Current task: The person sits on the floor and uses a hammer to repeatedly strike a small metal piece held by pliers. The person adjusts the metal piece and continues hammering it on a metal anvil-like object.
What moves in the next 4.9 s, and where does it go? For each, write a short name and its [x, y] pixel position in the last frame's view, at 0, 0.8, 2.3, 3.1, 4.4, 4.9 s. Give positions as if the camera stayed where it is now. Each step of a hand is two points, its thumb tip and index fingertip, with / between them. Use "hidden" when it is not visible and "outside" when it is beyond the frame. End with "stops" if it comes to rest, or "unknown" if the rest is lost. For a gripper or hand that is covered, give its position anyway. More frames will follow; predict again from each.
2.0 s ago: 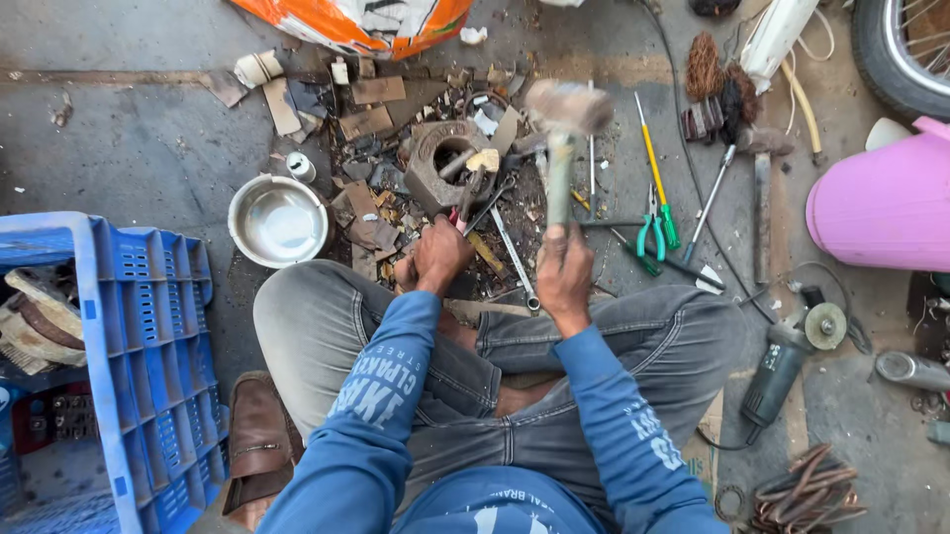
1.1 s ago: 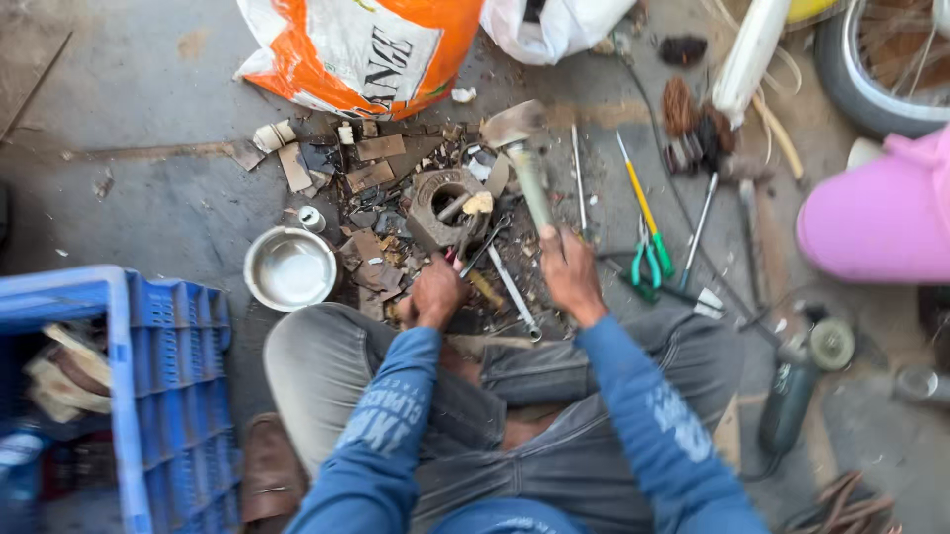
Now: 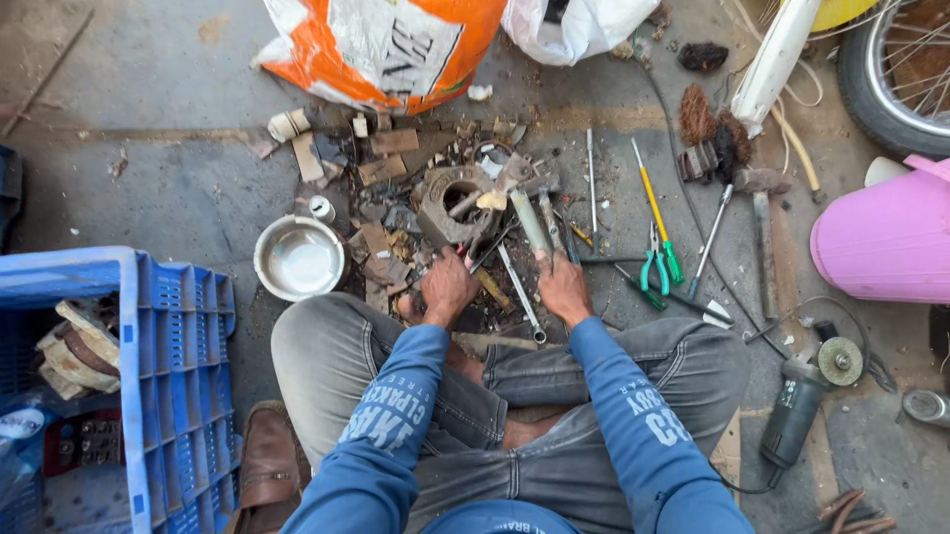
large hammer with grey metal handle: [525, 209] [522, 220] [540, 218] [567, 214] [537, 243] [519, 233]
small cream fitting with metal insert: [491, 200] [494, 212] [503, 211] [508, 218] [496, 214] [492, 212]
left hand: [472, 270]/[448, 250] [473, 275]/[455, 255] [502, 270]/[489, 276] [507, 278]/[492, 292] [500, 277]/[483, 287] [487, 274]/[476, 277]
right hand: [537, 246]/[552, 250] [529, 249]/[548, 251] [554, 267]/[551, 288] [576, 260]/[580, 273] [540, 279]/[537, 300] [527, 268]/[525, 276]

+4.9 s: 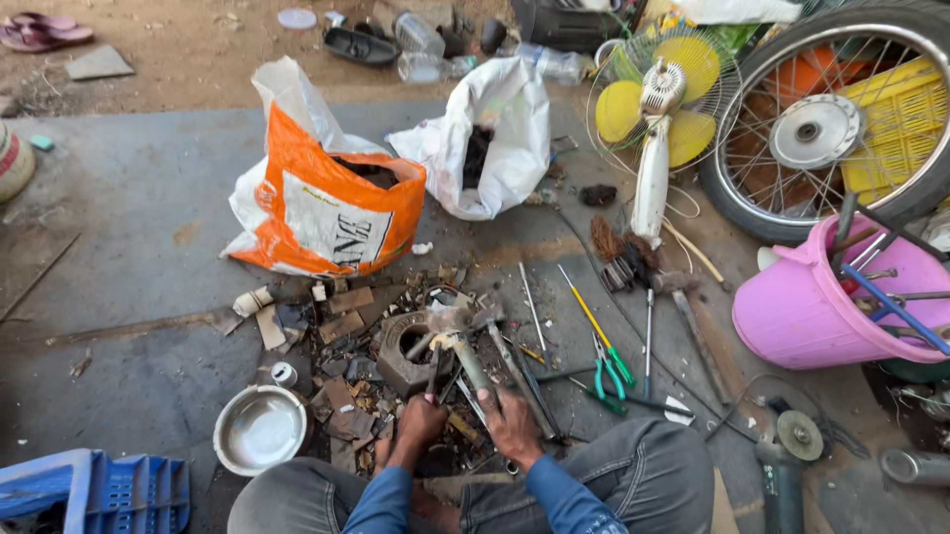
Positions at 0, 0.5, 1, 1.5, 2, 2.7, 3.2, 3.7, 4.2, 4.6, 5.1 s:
large hammer with grey metal handle: [465, 355] [471, 359] [477, 344] [471, 350] [467, 355] [475, 346] [496, 345] stops
red-handled pliers: [432, 381] [437, 383] [430, 379] [428, 380] [426, 383] [425, 371] [416, 377] [419, 404] [414, 377] stops
small cream fitting with metal insert: [442, 341] [448, 343] [442, 339] [440, 340] [436, 336] [431, 330] [431, 333] [431, 333] [445, 365] [450, 384] [453, 387]
left hand: [446, 401]/[437, 406] [454, 406]/[441, 414] [451, 399]/[441, 406] [443, 390]/[431, 399] [439, 401]/[431, 405] [436, 397]/[424, 397] [422, 378]/[420, 391] [433, 423]/[437, 416] [442, 383]/[428, 383] [450, 391]/[427, 375] [454, 391]/[431, 376]
right hand: [477, 386]/[481, 395] [476, 382]/[475, 396] [472, 359]/[486, 370] [478, 363]/[486, 368] [477, 362]/[483, 371] [484, 356]/[490, 368] [489, 362]/[506, 384] [433, 346]/[434, 312] [450, 374]/[441, 350] [453, 397]/[446, 369] [456, 400]/[448, 370]

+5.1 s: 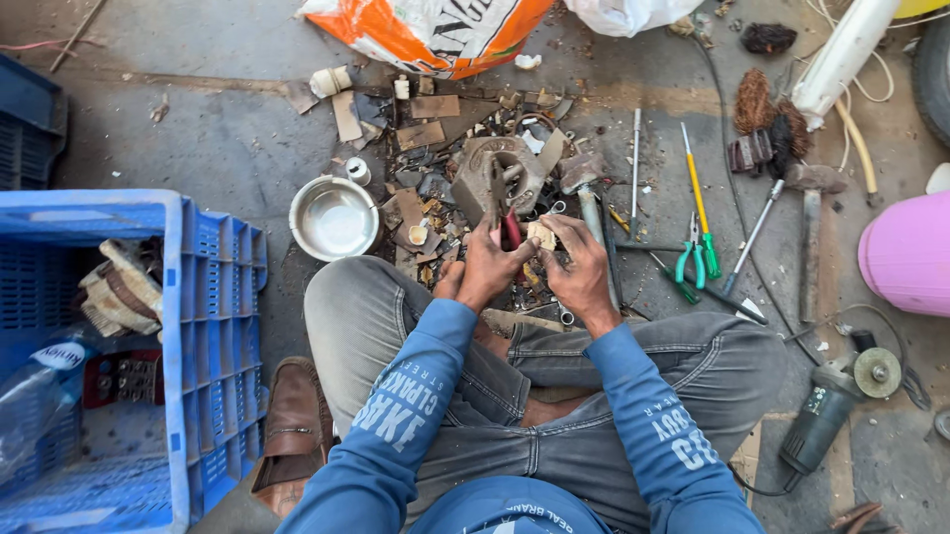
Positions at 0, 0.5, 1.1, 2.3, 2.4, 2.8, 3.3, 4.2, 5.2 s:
red-handled pliers: [502, 215] [512, 218] [511, 215] [552, 277] [553, 278] [551, 277] [553, 278] [549, 269] [550, 266]
small cream fitting with metal insert: [540, 236] [550, 244] [552, 248] [616, 224] [616, 224] [611, 224] [611, 221] [602, 224] [593, 226]
left hand: [538, 241]/[515, 218] [544, 254]/[533, 215] [539, 251]/[529, 221] [557, 295]/[557, 280] [558, 296]/[558, 285] [557, 294]/[556, 279] [560, 296]/[556, 290] [547, 297]/[548, 259] [543, 297]/[549, 254]
right hand: [542, 251]/[544, 218] [547, 261]/[564, 231] [543, 266]/[563, 229] [597, 239]/[627, 219] [596, 240]/[627, 220] [596, 242]/[625, 219] [602, 244]/[623, 221] [593, 246]/[615, 228] [593, 246]/[608, 230]

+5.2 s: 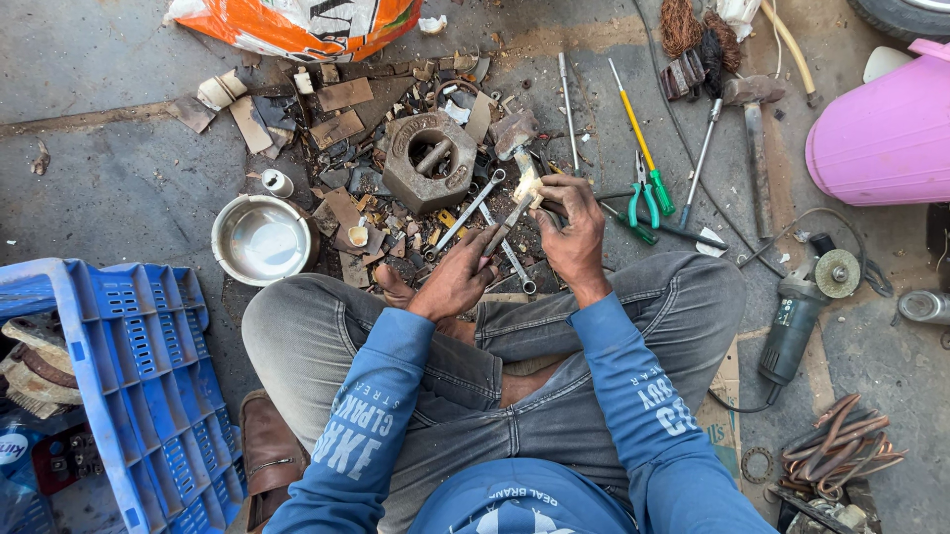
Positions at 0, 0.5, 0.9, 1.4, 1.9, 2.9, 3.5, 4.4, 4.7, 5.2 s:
large hammer with grey metal handle: [525, 166] [525, 166] [530, 183] [508, 159] [491, 161] [512, 114] [562, 91] [506, 134] [500, 161] [523, 134]
red-handled pliers: [496, 239] [462, 226] [450, 211] [454, 207] [457, 204] [466, 207] [461, 207] [469, 204] stops
small cream fitting with metal insert: [528, 190] [471, 175] [459, 164] [458, 158] [460, 155] stops
left hand: [495, 272]/[493, 226] [467, 262]/[449, 240] [458, 244]/[427, 215] [464, 237]/[432, 223] [467, 231]/[432, 220] [470, 229]/[442, 223] [466, 238]/[437, 225] [475, 234]/[445, 219] stops
right hand: [531, 210]/[541, 191] [548, 213]/[565, 193] [523, 213]/[531, 220] [546, 201]/[553, 205] [535, 202]/[548, 188] [557, 191]/[557, 194] [576, 192]/[573, 199] [547, 188]/[554, 207] [540, 206]/[559, 222] [568, 199]/[572, 204]

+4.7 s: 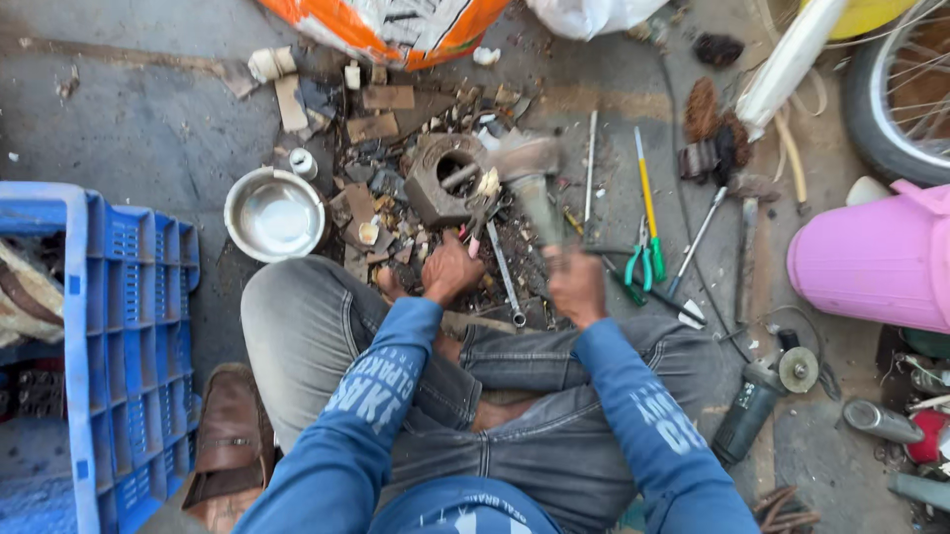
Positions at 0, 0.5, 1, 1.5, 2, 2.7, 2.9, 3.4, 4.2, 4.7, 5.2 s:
large hammer with grey metal handle: [534, 199] [568, 182] [551, 191] [593, 160] [558, 218] [549, 280] stops
red-handled pliers: [478, 227] [478, 225] [477, 228] [481, 226] [484, 223] [514, 257] [518, 265] [526, 284] [535, 277] stops
small cream fitting with metal insert: [488, 182] [488, 183] [487, 182] [491, 183] [497, 177] [568, 217] [570, 222] [587, 223] [613, 223] [597, 224] [589, 221]
left hand: [482, 259]/[451, 242] [480, 253]/[452, 237] [475, 256]/[450, 241] [480, 258]/[452, 238] [483, 252]/[455, 236] [513, 287]/[525, 262] [510, 295]/[519, 282] [509, 315]/[541, 291] [519, 314]/[530, 292] [528, 315]/[538, 260] [525, 314]/[538, 256]
right hand: [549, 246]/[561, 265] [579, 247]/[578, 251] [556, 251]/[557, 252] [593, 244]/[590, 244] [553, 235]/[539, 262] [570, 255]/[597, 210] [551, 249]/[577, 204] [583, 252]/[588, 202] [631, 231]/[617, 202] [627, 226]/[599, 220] [623, 224]/[588, 216]

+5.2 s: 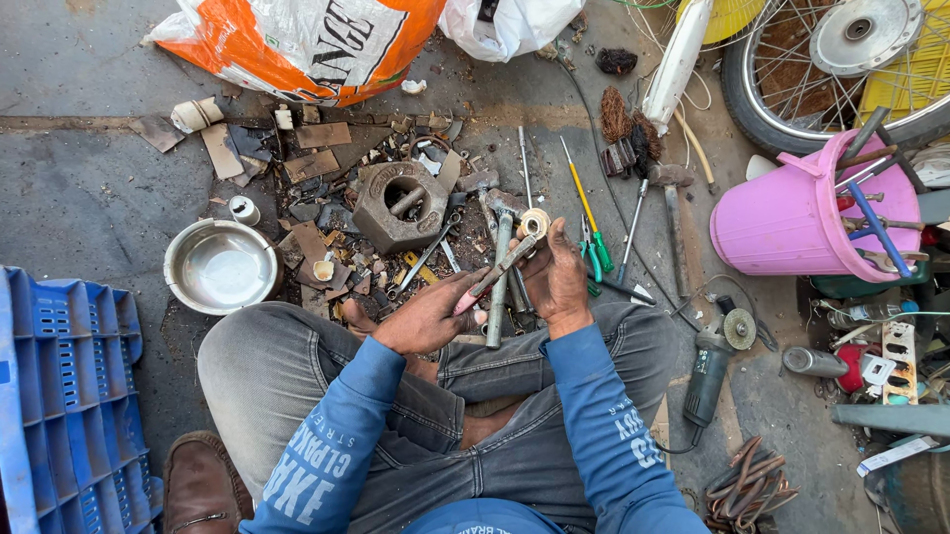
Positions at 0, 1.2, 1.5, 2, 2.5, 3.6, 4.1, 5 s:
large hammer with grey metal handle: [502, 245] [502, 245] [502, 245] [502, 245] [502, 245] [507, 251] [518, 250] [438, 220]
red-handled pliers: [487, 280] [476, 276] [475, 278] [473, 278] [472, 276] [399, 249] [334, 234] [341, 238]
small cream fitting with metal insert: [533, 224] [530, 219] [530, 219] [520, 227] [514, 234] [404, 206] [366, 201] [372, 207]
left hand: [490, 320]/[491, 264] [475, 312]/[476, 268] [476, 312]/[475, 269] [476, 312]/[473, 266] [471, 310]/[464, 262] [422, 283]/[381, 277] [322, 270]/[312, 259] [337, 251]/[313, 261]
right hand: [563, 222]/[531, 220] [542, 228]/[548, 210] [542, 231]/[553, 208] [525, 242]/[534, 214] [518, 251]/[529, 218] [485, 277]/[501, 269] [477, 251]/[473, 259] [432, 263]/[447, 256]

